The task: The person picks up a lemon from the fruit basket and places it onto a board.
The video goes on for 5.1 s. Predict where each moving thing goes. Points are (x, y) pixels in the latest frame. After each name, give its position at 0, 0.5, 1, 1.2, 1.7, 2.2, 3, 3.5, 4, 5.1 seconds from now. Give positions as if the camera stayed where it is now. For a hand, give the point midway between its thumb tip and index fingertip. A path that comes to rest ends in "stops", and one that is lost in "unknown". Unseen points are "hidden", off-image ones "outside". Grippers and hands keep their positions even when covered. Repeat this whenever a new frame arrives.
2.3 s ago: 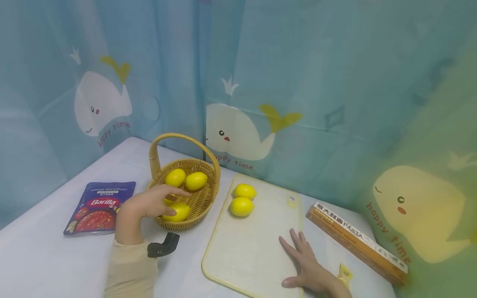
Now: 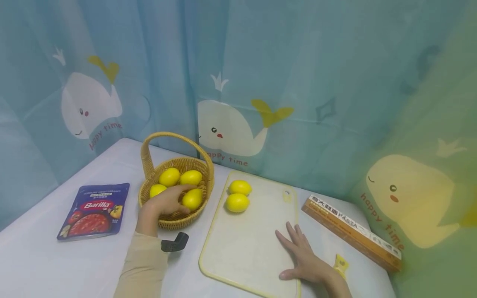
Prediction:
yellow lemon: (192, 199) (195, 198) (194, 195) (194, 194) (193, 192) (194, 194) (210, 208) (224, 218) (226, 226) (229, 224)
left hand: (202, 198) (204, 198) (204, 195) (204, 194) (203, 192) (204, 194) (219, 209) (231, 218) (233, 226) (234, 224)

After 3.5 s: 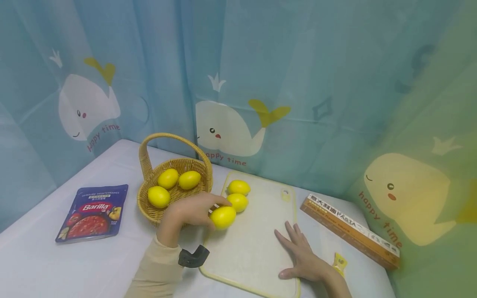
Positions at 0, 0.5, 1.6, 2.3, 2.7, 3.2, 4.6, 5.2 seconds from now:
yellow lemon: (223, 218) (225, 226) (229, 224) (230, 220) stops
left hand: (230, 218) (232, 226) (233, 224) (235, 220) (232, 219) (229, 215) (234, 211) (194, 195)

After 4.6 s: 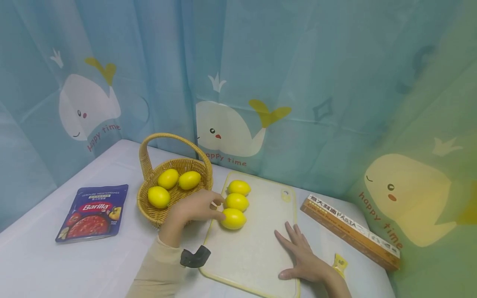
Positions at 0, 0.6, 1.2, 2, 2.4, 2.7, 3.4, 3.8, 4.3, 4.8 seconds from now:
yellow lemon: (159, 197) (159, 197) (160, 197) (166, 200) (168, 201) (171, 202) (175, 202) (176, 200) (180, 199) (182, 200)
left hand: (234, 211) (194, 195) (175, 191) (180, 195) (183, 196) (187, 197) (189, 200) (189, 199) (190, 198) (193, 200)

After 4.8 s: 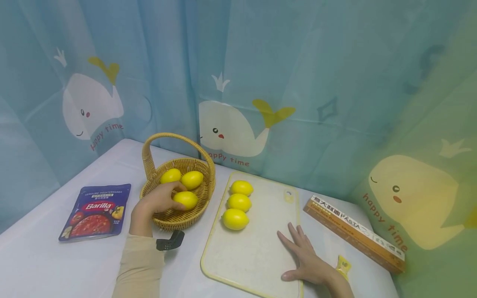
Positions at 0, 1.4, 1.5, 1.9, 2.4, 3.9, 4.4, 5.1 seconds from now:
yellow lemon: (185, 200) (193, 200) (195, 201) (206, 203) (227, 208) (263, 221) (263, 224) (262, 226)
left hand: (195, 200) (202, 199) (205, 200) (217, 203) (236, 207) (272, 221) (272, 225) (272, 227)

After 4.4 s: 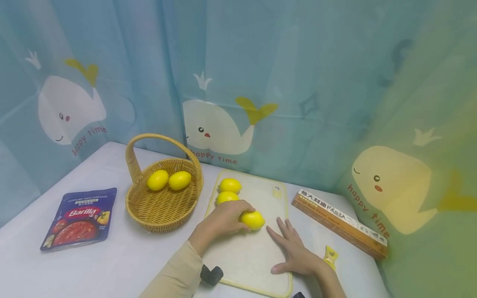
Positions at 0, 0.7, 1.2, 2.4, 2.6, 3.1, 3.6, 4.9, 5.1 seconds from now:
yellow lemon: (252, 220) (251, 222) (251, 222) (248, 215) stops
left hand: (261, 220) (261, 222) (261, 221) (262, 213) (260, 208) (217, 179) (174, 158) (192, 174) (193, 177)

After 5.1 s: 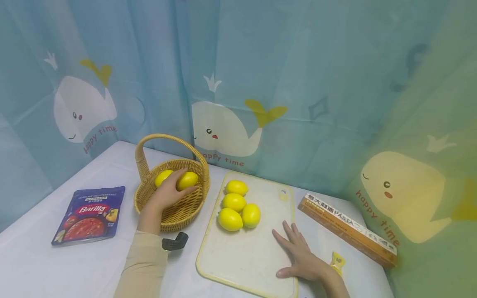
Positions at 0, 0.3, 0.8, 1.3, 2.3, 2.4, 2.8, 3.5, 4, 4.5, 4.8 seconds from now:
yellow lemon: (187, 180) (188, 181) (189, 184) (189, 187) (191, 190) (191, 191) (192, 192) (192, 190) (193, 188) (192, 186) (190, 185)
left hand: (200, 178) (199, 180) (200, 184) (199, 183) (202, 188) (202, 189) (203, 191) (204, 189) (205, 187) (204, 185) (202, 184)

